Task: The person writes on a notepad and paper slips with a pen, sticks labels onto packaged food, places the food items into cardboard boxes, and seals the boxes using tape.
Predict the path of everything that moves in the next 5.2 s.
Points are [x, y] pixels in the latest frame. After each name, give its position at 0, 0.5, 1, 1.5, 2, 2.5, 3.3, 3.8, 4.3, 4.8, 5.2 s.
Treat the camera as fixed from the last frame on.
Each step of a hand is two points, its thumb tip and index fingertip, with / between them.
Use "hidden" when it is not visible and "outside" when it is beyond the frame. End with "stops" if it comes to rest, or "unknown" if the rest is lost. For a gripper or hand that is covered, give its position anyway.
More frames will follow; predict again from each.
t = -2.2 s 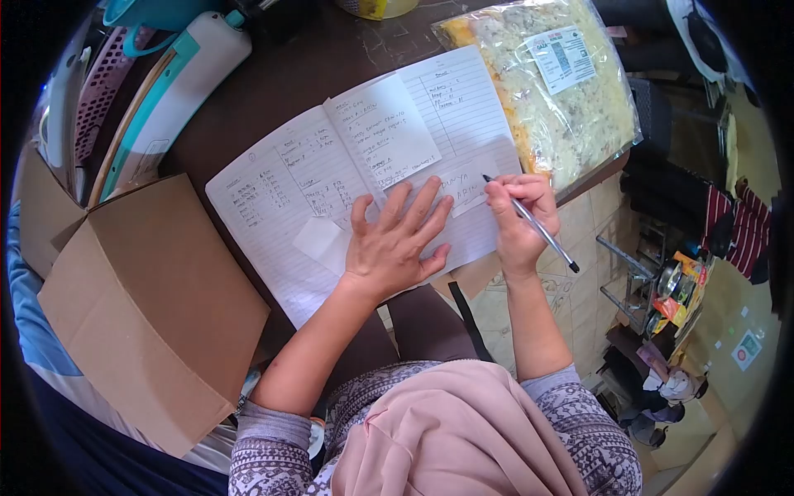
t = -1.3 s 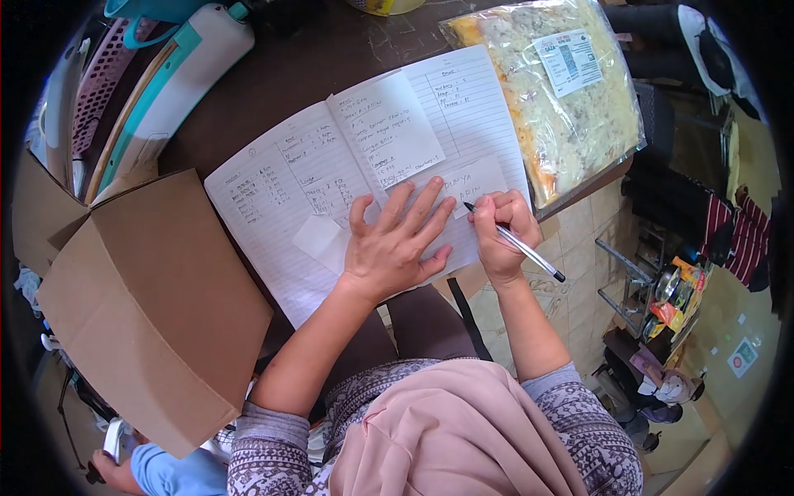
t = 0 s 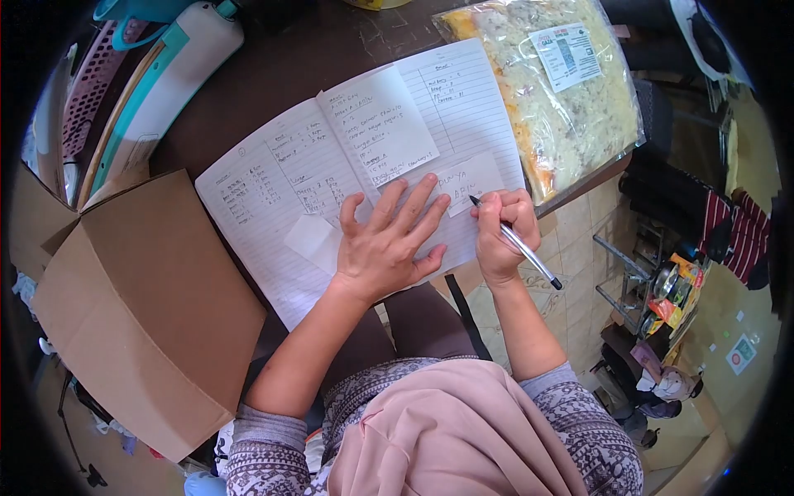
ballpoint pen: [515, 241] [518, 240] [516, 238] [515, 233] [567, 218] [455, 105] [444, 119] stops
white paper slip with handwriting: [464, 181] [464, 181] [464, 180] [465, 180] [468, 185] [463, 186] [471, 209] [494, 210] [590, 134] [595, 107] [595, 107]
right hand: [485, 196]/[499, 218] [492, 194]/[502, 217] [492, 192]/[502, 215] [491, 190]/[500, 211] [549, 176]/[545, 188] [504, 153]/[502, 146] [505, 219]/[525, 206] [506, 230]/[533, 214] [613, 155]/[619, 144] [475, 154]/[454, 139] [333, 235]/[318, 240]

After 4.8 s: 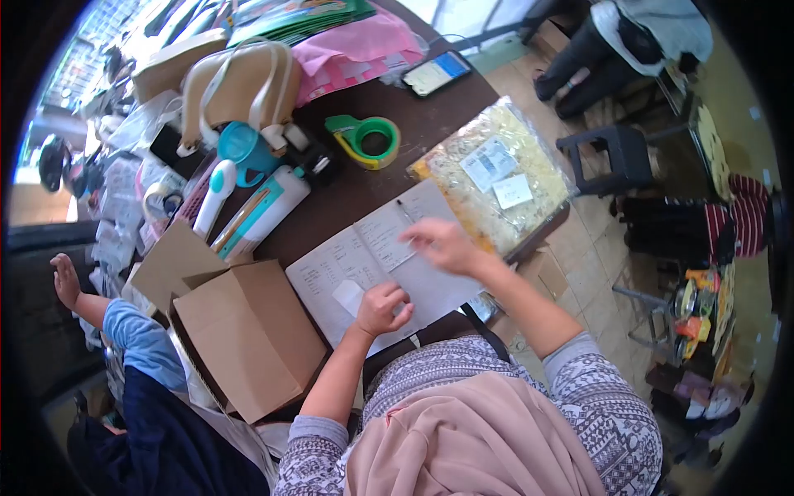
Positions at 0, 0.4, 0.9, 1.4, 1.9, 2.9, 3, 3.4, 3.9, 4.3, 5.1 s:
strip of clear tape: hidden hidden hidden hidden [340, 180] [340, 194] [372, 191] [576, 170] [575, 202] [564, 215] [533, 207]
left hand: [407, 302]/[402, 299] [417, 322]/[404, 316] [322, 183]/[302, 171] [323, 181]/[308, 171] [325, 180]/[309, 172] [329, 188]/[334, 192] [346, 203]/[345, 199] [501, 245]/[507, 213] [511, 238]/[509, 204] [526, 223]/[519, 195] [520, 216]/[517, 212]
right hand: [422, 244]/[411, 240] [367, 296]/[359, 300] [317, 148]/[322, 143] [308, 158]/[315, 164] [347, 192]/[354, 196] [356, 198]/[365, 192] [396, 195]/[405, 190] [586, 184]/[589, 184] [585, 206]/[587, 207] [577, 218]/[578, 214] [551, 201]/[539, 189]

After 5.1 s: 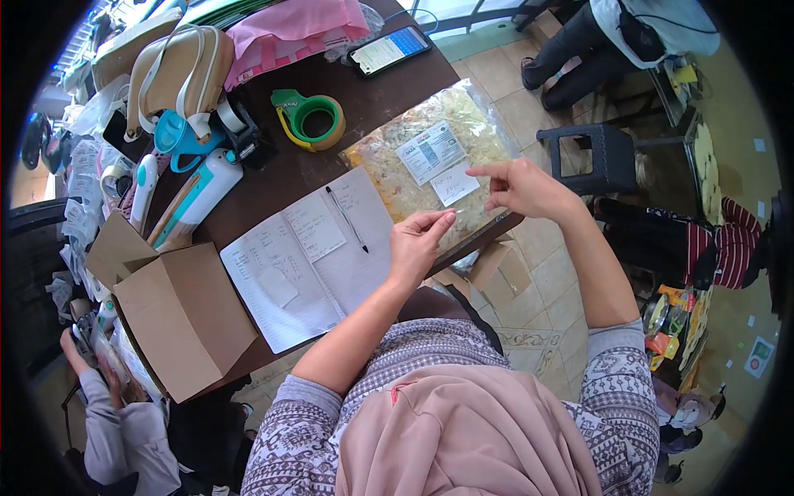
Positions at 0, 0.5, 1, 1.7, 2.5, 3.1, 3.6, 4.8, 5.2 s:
strip of clear tape: [470, 208] [462, 183] [482, 171] [480, 170] [462, 181] [461, 180] [458, 182] hidden hidden
left hand: [452, 218]/[452, 212] [443, 193]/[439, 194] [466, 181]/[457, 183] [466, 182]/[460, 179] [446, 191]/[439, 186] [446, 191]/[439, 186] [444, 193]/[438, 188] [289, 185]/[279, 171] [244, 166]/[232, 152]
right hand: [492, 203]/[481, 188] [481, 172]/[481, 147] [498, 159]/[502, 135] [494, 159]/[498, 135] [479, 167]/[483, 143] [476, 168]/[481, 146] [474, 169]/[481, 142] [418, 133]/[412, 130] [250, 139]/[258, 134]

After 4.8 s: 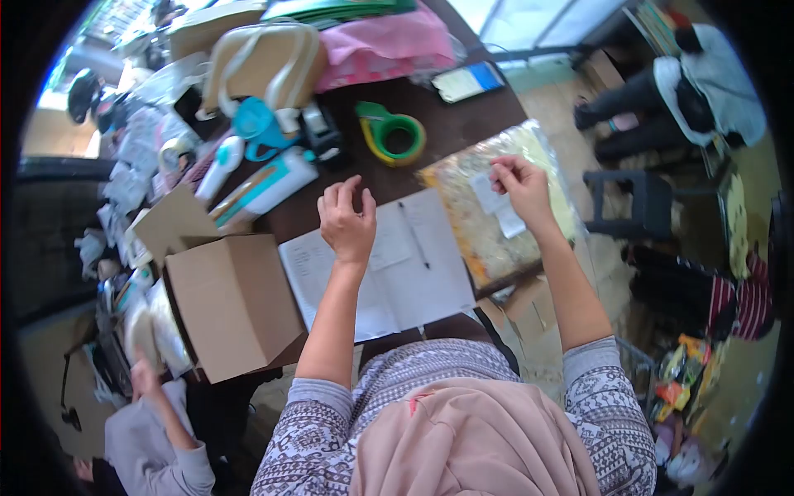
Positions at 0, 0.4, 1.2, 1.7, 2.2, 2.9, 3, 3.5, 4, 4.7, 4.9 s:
strip of clear tape: hidden hidden [377, 223] [519, 240] [499, 243] [496, 239] [499, 237] [502, 226] [506, 222] hidden hidden
left hand: [371, 194]/[364, 179] [323, 168]/[313, 152] [347, 182]/[333, 163] [486, 254]/[498, 231] [492, 237]/[486, 237] [491, 237]/[483, 234] [493, 236]/[485, 229] [497, 227]/[487, 210] [487, 240]/[494, 228] [328, 180]/[310, 162] [326, 172]/[312, 151]
right hand: [496, 167]/[491, 164] [332, 144]/[338, 140] [394, 222]/[392, 221] [534, 234]/[560, 214] [501, 235]/[519, 236] [502, 238]/[505, 240] [504, 236]/[508, 237] [506, 227]/[512, 223] [523, 231]/[515, 218] [402, 149]/[397, 145] [333, 141]/[337, 139]

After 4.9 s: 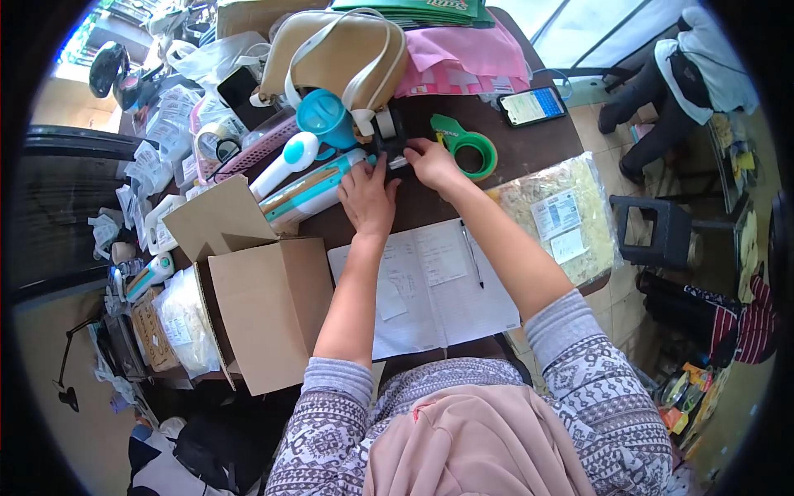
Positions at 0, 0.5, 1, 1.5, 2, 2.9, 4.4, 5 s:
strip of clear tape: hidden [402, 173] [409, 195] [406, 180] [510, 228] [577, 260] [567, 250] hidden
left hand: [393, 182]/[382, 158] [391, 176]/[383, 157] [407, 176]/[408, 185] [404, 173]/[402, 176] [505, 217]/[504, 207] [576, 250]/[571, 247] [551, 263]/[559, 244] [504, 302]/[510, 276]
right hand: [406, 150]/[408, 149] [400, 175]/[410, 178] [407, 198]/[410, 204] [416, 190]/[424, 183] [512, 245]/[512, 243] [580, 268]/[589, 253] [582, 255]/[576, 235] [576, 255]/[569, 239]

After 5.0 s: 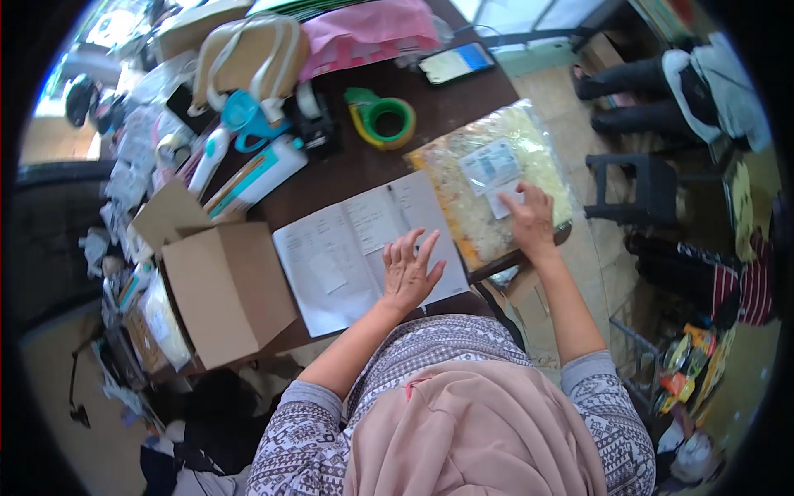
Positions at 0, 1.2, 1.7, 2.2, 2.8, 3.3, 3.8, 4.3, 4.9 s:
ballpoint pen: [399, 215] [424, 246] [431, 260] [463, 294] [437, 296] [432, 291] [427, 293] [438, 290] [435, 290]
small white paper slip: [328, 273] [356, 292] [414, 287] [421, 287] [408, 280] stops
left hand: [439, 265]/[437, 235] [347, 284]/[347, 276] [395, 288]/[391, 281] [408, 301]/[407, 281] stops
right hand: [517, 207]/[504, 189] [422, 237]/[425, 231] [425, 278]/[432, 262] [451, 273]/[444, 279] [415, 272]/[422, 278] [414, 267]/[419, 279] [414, 267]/[418, 279] [421, 266]/[428, 279] [422, 265]/[426, 278]

